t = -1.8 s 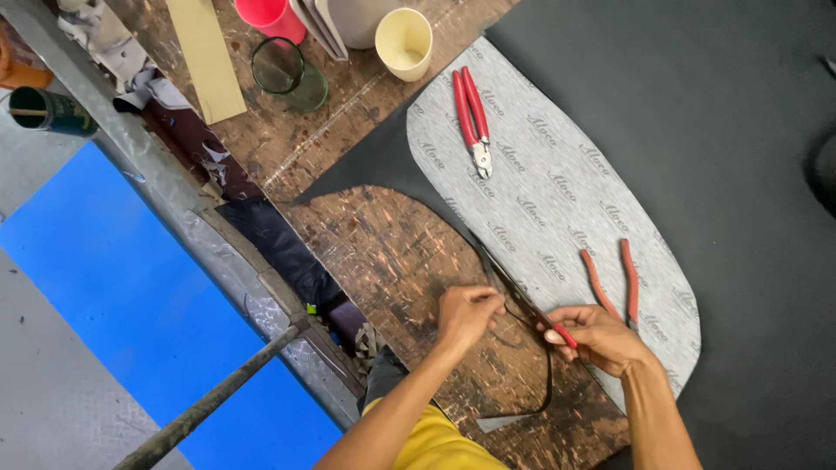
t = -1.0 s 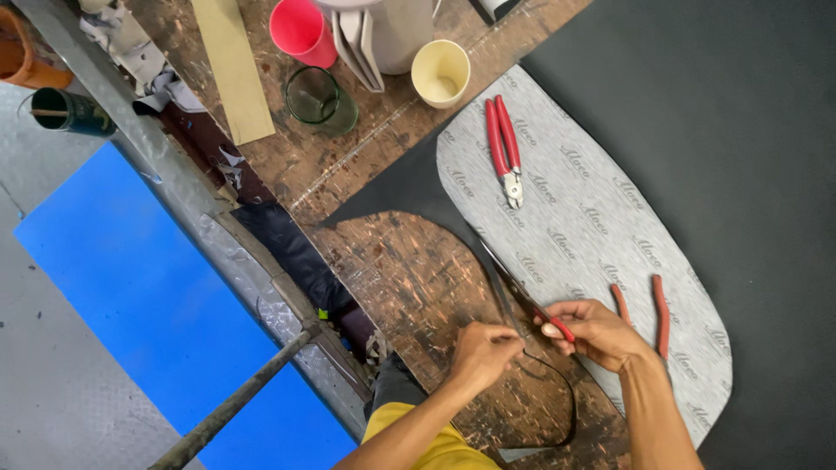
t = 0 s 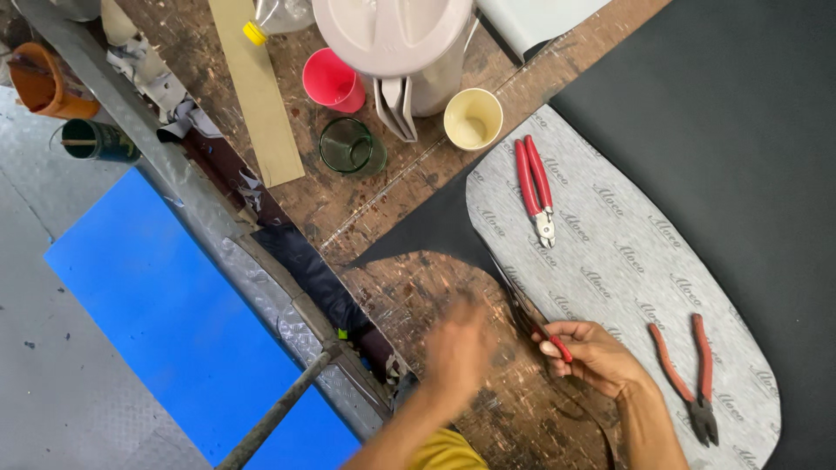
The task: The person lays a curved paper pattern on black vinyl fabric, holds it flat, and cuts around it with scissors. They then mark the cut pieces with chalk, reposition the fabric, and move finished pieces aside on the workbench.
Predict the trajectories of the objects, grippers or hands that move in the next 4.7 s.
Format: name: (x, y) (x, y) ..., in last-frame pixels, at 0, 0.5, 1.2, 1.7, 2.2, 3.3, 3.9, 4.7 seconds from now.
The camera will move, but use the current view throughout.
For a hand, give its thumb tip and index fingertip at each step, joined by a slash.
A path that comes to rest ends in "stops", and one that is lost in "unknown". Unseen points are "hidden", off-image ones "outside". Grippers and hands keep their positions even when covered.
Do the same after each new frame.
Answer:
red-handled scissors: (536, 324) (531, 326) (517, 319) (509, 300) (508, 297) (502, 325) (501, 321) (482, 313)
pale yellow cup: (473, 119) (473, 119) (473, 119) (473, 119) (476, 28) (491, 26) stops
black vinyl offcut with a long thin tail: (438, 228) (438, 222) (437, 209) (418, 309) (418, 309) (439, 182) (437, 180) (438, 173)
left hand: (488, 331)/(486, 309) (461, 270)/(464, 253) (457, 263)/(456, 250) (468, 222)/(463, 191) (520, 43)/(518, 30) (446, 264)/(456, 247) stops
right hand: (546, 345)/(541, 339) (543, 351)/(538, 343) (525, 343)/(522, 334) (518, 316)/(515, 314) (517, 320)/(516, 315) (509, 355)/(506, 348) (509, 358)/(505, 344) (481, 344)/(481, 335)

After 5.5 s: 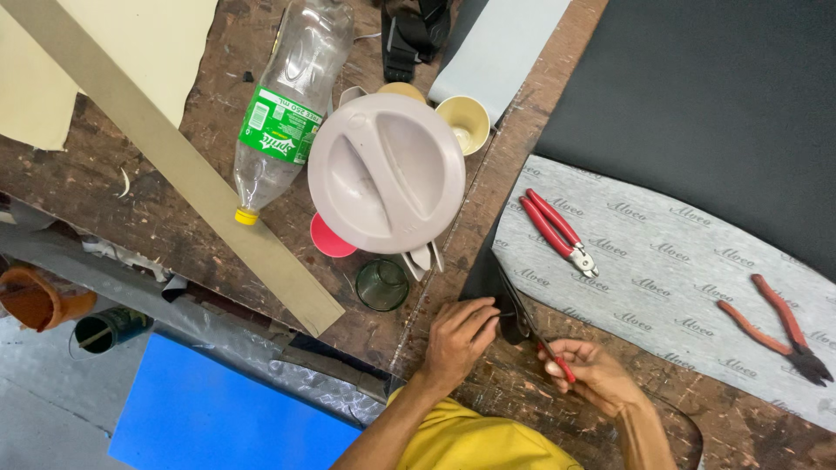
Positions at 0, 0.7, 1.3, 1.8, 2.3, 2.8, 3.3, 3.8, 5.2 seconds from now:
red-handled scissors: (530, 328) (505, 323) (478, 316) (474, 314) (471, 312) (465, 311) (463, 302) (467, 294) (478, 261)
black vinyl offcut with a long thin tail: (485, 283) (480, 279) (477, 282) (474, 282) (473, 283) (467, 288) (464, 288) (458, 294) (445, 299)
left hand: (496, 323)/(493, 309) (465, 314)/(463, 301) (448, 316)/(444, 300) (447, 318)/(441, 303) (447, 321)/(438, 305) (443, 325)/(431, 312) (445, 329)/(430, 316) (441, 333)/(427, 319) (419, 337)/(412, 328)
right hand: (550, 367)/(546, 356) (514, 366)/(506, 358) (470, 358)/(467, 351) (466, 356)/(463, 352) (463, 356)/(460, 349) (450, 353)/(448, 348) (453, 346)/(449, 337) (456, 337)/(452, 327) (467, 306)/(464, 295)

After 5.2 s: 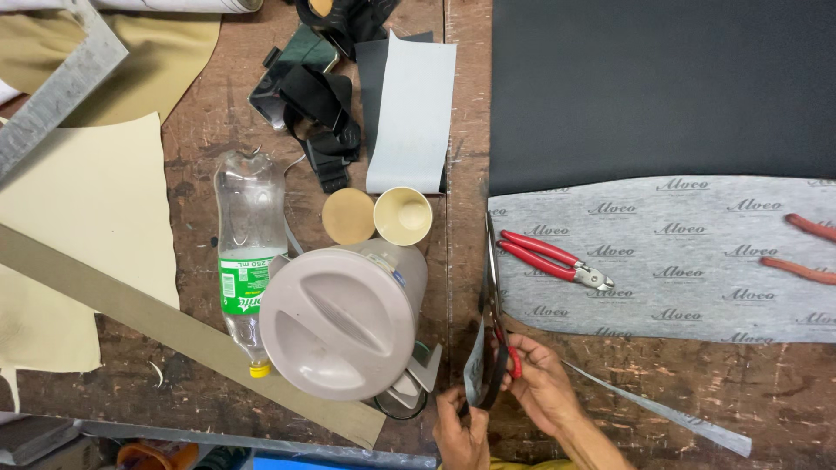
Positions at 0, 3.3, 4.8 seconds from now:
red-handled scissors: (496, 307) (773, 387) (773, 387)
curved vinyl pattern piece with grey printed backing: (682, 256) (682, 256) (676, 276)
left hand: (476, 401)/(466, 393) (527, 314)/(535, 298) (531, 304)/(532, 296)

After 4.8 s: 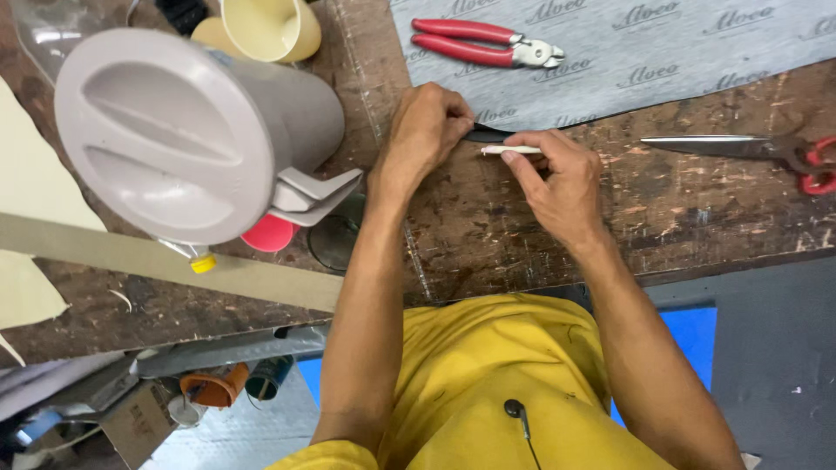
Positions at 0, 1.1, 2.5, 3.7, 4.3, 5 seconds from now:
white chalk pencil: (511, 150) (492, 134) (488, 139) (692, 50) outside hidden
curved vinyl pattern piece with grey printed backing: (640, 52) (619, 54) (636, 45) outside outside outside
left hand: (467, 123)/(468, 113) (471, 115)/(475, 116) (471, 119)/(474, 114) (459, 93)/(441, 67) (450, 70)/(433, 58) (463, 65)/(413, 51)
right hand: (511, 153)/(514, 139) (495, 137)/(495, 124) (501, 134)/(499, 125) (675, 60)/(682, 42) outside (436, 20)/(427, 26)

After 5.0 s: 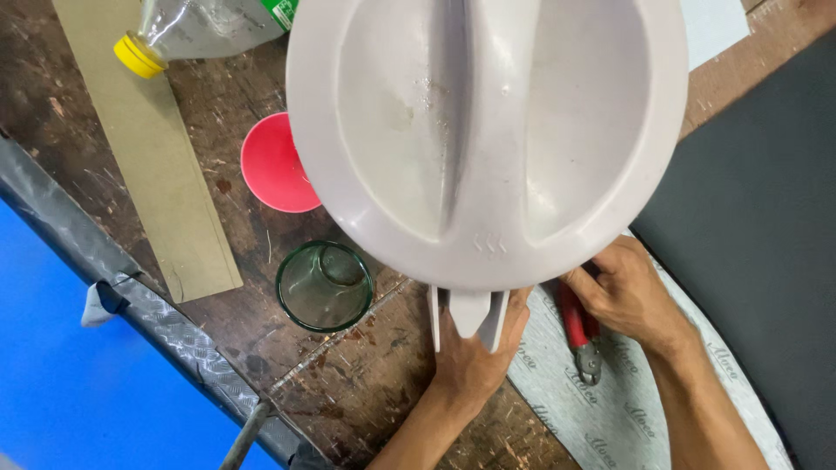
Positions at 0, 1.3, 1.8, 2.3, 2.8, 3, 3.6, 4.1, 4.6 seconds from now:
red-handled pliers with silver jaws: (579, 329) (579, 329) (579, 329) (579, 329) (577, 289) (577, 298) outside outside outside
white chalk pencil: hidden hidden hidden hidden (589, 293) (584, 302) outside outside outside
curved vinyl pattern piece with grey printed backing: (647, 398) (636, 403) (632, 403) (635, 408) (666, 436) (666, 436) (666, 436) (666, 436) (666, 452)
left hand: (526, 300)/(531, 261) (513, 300)/(525, 268) (516, 299)/(529, 264) (517, 302)/(526, 269) (494, 290)/(494, 270) (485, 279)/(484, 266) (457, 243)/(448, 222) (469, 231)/(456, 202) (491, 228)/(485, 194)
right hand: (556, 263)/(545, 253) (553, 262)/(544, 255) (546, 267)/(538, 247) (543, 268)/(534, 249) (540, 293)/(589, 272) (543, 297)/(590, 290) outside outside outside

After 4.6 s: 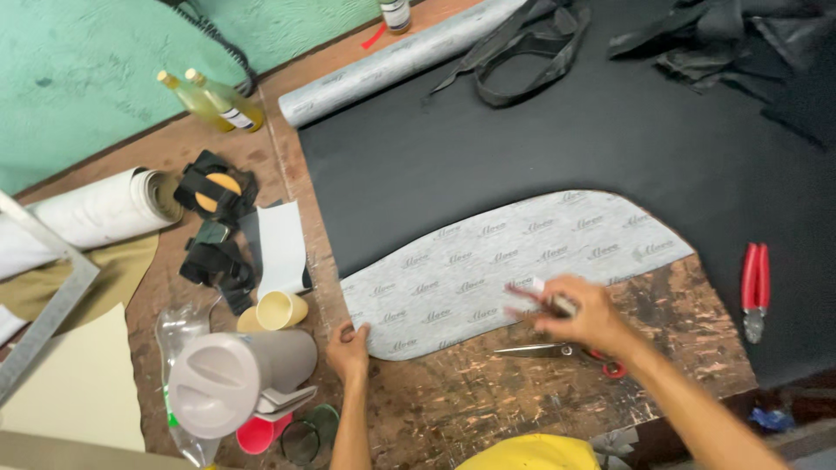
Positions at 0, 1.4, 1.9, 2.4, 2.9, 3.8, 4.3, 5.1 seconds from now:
white chalk pencil: (556, 298) (621, 355) (622, 335) (635, 337) (637, 315) (594, 303) (402, 311) (385, 320)
curved vinyl pattern piece with grey printed backing: (509, 268) (551, 343) (543, 340) (549, 341) (550, 333) (521, 341) stops
left hand: (367, 322)/(350, 319) (445, 455)/(453, 451) (416, 439)/(420, 425) (425, 427)/(421, 413) (450, 455)/(446, 426) (424, 429)/(423, 417) (404, 349)/(389, 333) (410, 350)/(394, 333)
right hand: (538, 324)/(540, 302) (589, 343)/(621, 345) (588, 325)/(616, 325) (614, 335)/(630, 332) (604, 312)/(631, 306) (584, 303)/(579, 287) (397, 315)/(396, 308) (381, 325)/(380, 319)

